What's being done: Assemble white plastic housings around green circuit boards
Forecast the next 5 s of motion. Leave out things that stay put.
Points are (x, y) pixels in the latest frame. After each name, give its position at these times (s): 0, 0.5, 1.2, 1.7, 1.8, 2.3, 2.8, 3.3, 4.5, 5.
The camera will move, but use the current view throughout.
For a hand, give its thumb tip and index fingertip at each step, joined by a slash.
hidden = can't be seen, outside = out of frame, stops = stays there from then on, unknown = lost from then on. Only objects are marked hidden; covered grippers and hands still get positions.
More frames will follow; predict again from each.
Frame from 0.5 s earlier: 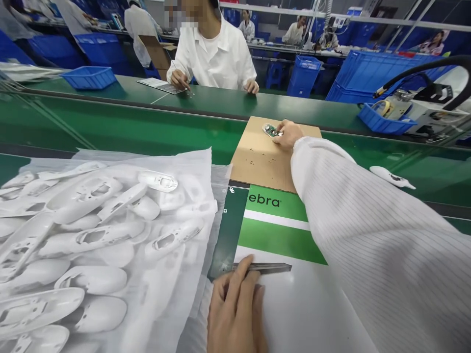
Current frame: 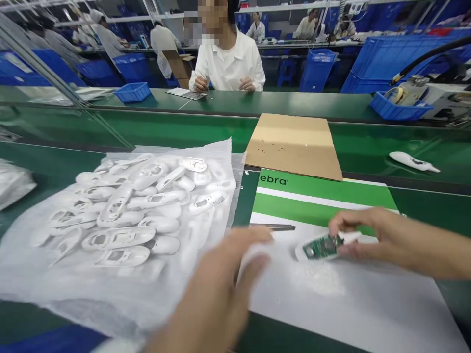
white housing base with green circuit board: (322, 247) (371, 287) (369, 278) (385, 288) (386, 290) (364, 283) (377, 282) (371, 283) (369, 281) (368, 274)
white housing cover with window: (192, 165) (229, 187) (301, 230) (356, 271) (355, 272) (347, 270) (355, 268) (351, 268) (343, 273) (346, 275)
right hand: (331, 210)/(332, 202) (371, 284)/(353, 268) (369, 283)/(356, 263) (373, 280)/(355, 266) (373, 279)/(355, 266) (345, 270)/(337, 252) (347, 267)/(339, 251) (367, 274)/(348, 256) (343, 277)/(338, 269) (347, 281)/(331, 270)

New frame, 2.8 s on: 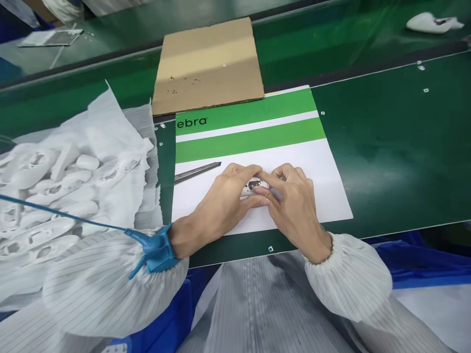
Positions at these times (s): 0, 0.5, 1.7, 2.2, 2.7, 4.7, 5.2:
white housing base with green circuit board: (255, 188) (244, 192) (235, 194) (234, 195) (230, 215) (281, 52) outside
white housing cover with window: (254, 184) (246, 186) (238, 192) (236, 193) (231, 211) (279, 50) outside
left hand: (265, 200)/(264, 176) (248, 195)/(249, 174) (250, 203)/(249, 191) (252, 179)/(253, 180) (241, 215)/(240, 209) (209, 135)/(213, 134) (197, 136)/(200, 136)
right hand: (256, 186)/(255, 175) (269, 185)/(257, 176) (256, 195)/(254, 190) (256, 197)/(246, 193) (259, 208)/(256, 203) (286, 47)/(289, 57) (242, 77)/(242, 79)

